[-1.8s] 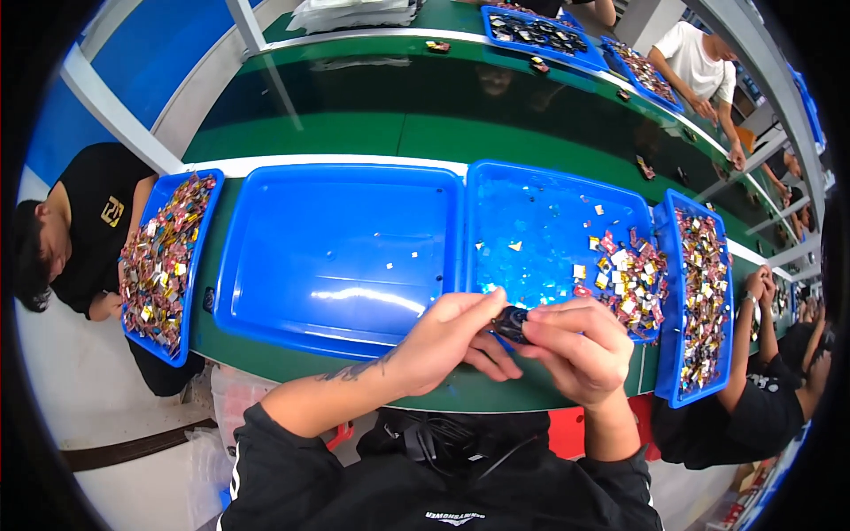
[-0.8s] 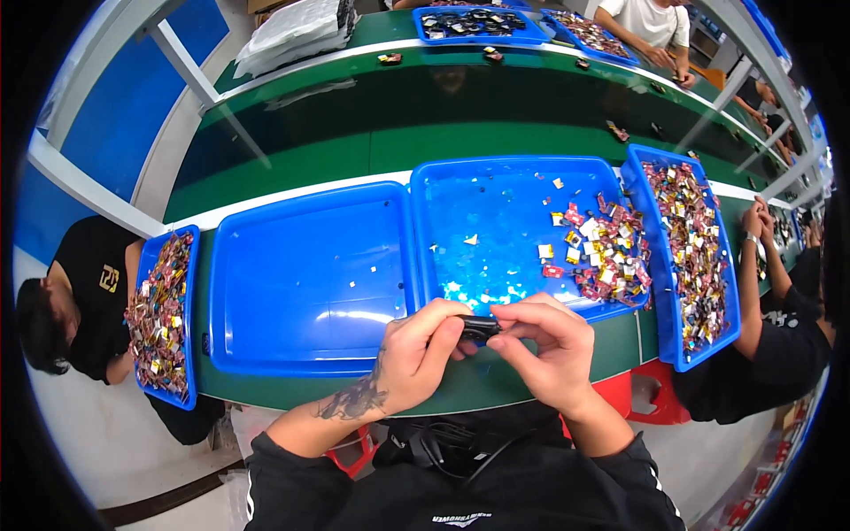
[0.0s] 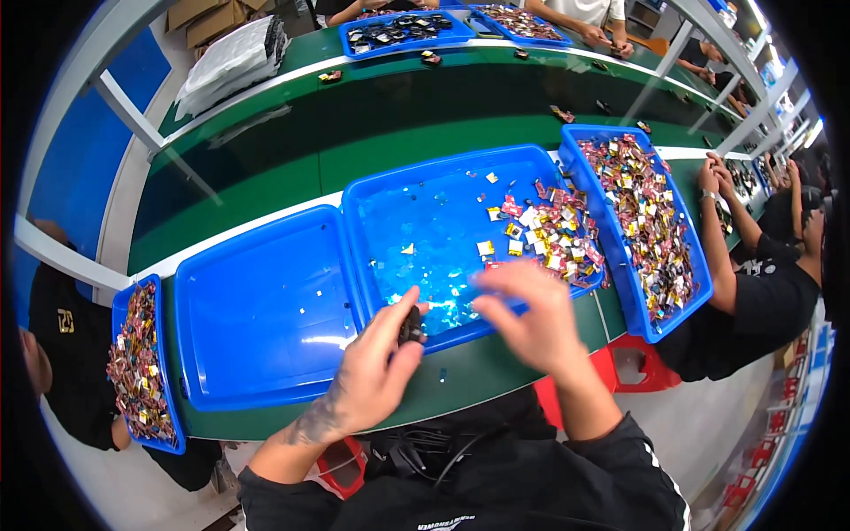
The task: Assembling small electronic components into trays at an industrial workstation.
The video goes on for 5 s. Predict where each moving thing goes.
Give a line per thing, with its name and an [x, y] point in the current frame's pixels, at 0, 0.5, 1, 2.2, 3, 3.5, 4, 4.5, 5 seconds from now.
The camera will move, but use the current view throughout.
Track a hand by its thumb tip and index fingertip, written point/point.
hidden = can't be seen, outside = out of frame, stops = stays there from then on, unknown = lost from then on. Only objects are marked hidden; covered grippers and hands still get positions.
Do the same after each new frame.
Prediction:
black smartwatch case: [412, 327] [392, 299] [398, 306] [398, 324] [407, 296] [417, 295] stops
small red circuit board with wired battery: hidden [468, 300] [436, 314] [428, 307] [419, 322] hidden hidden hidden [431, 336]
left hand: [409, 339]/[419, 294] [403, 293]/[414, 268] [435, 331]/[435, 318] [421, 316]/[434, 320] [403, 317]/[406, 283] [407, 317]/[412, 277] [406, 319]/[414, 279] [405, 318]/[416, 283] [394, 306]/[412, 282]
right hand: [481, 303]/[482, 283] [494, 287]/[495, 282] [440, 306]/[448, 296] [443, 309]/[427, 290] [426, 319]/[422, 305] [434, 310]/[425, 294] [422, 309]/[420, 300] [422, 311]/[430, 308] [427, 299]/[445, 278]

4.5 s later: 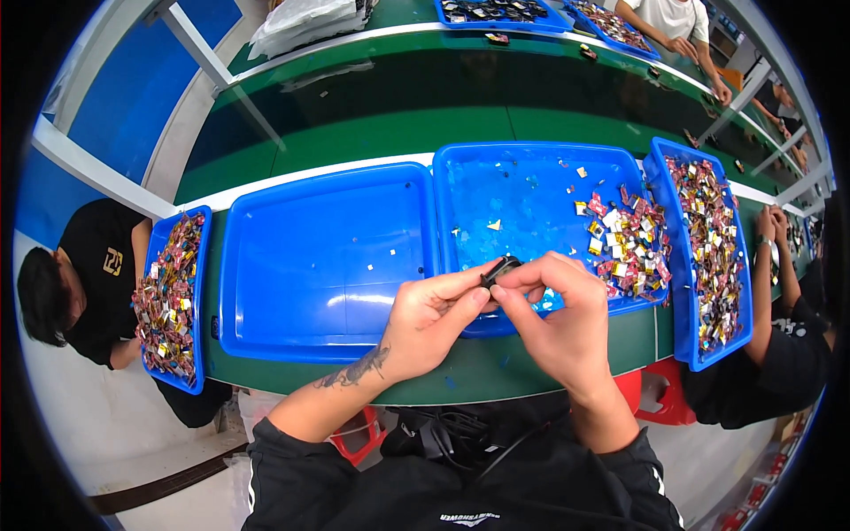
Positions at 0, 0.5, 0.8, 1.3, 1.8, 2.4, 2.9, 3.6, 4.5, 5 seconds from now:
black smartwatch case: [499, 272] [500, 269] [494, 258] [489, 254] [503, 295] [503, 307] [509, 284] [506, 275] [549, 109] [549, 109]
small red circuit board with wired battery: hidden [503, 316] [483, 302] [494, 299] [506, 327] [512, 335] [519, 311] [512, 290] [550, 115] [550, 115]
left hand: [482, 294]/[497, 260] [473, 280]/[493, 259] [465, 268]/[492, 254] [461, 265]/[480, 239] [488, 327]/[502, 310] [492, 331]/[494, 324] [491, 321]/[511, 284] [490, 293]/[484, 244] unknown
right hand: [503, 290]/[513, 288] [510, 279]/[532, 260] [495, 316]/[505, 285] [503, 300]/[509, 287] [518, 330]/[523, 318] [523, 324]/[524, 325] [519, 310]/[538, 291] [503, 289]/[516, 242] [564, 97]/[568, 92] [692, 263]/[670, 195]

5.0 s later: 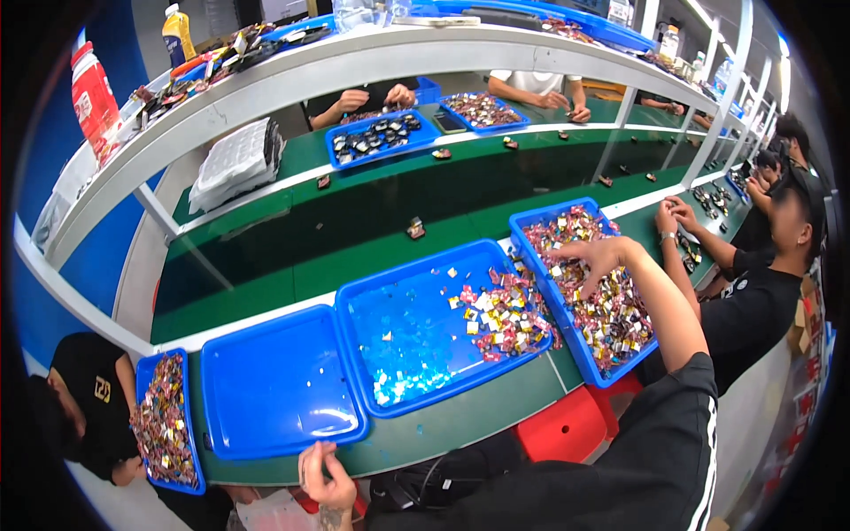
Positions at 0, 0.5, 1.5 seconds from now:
handful of red circuit boards with batteries: hidden [577, 263] [496, 264]
left hand: [321, 455]/[313, 440] [338, 442]/[327, 430] [334, 442]/[327, 429]
right hand: [586, 299]/[550, 251] [577, 282]/[575, 259] [500, 279]/[486, 252]

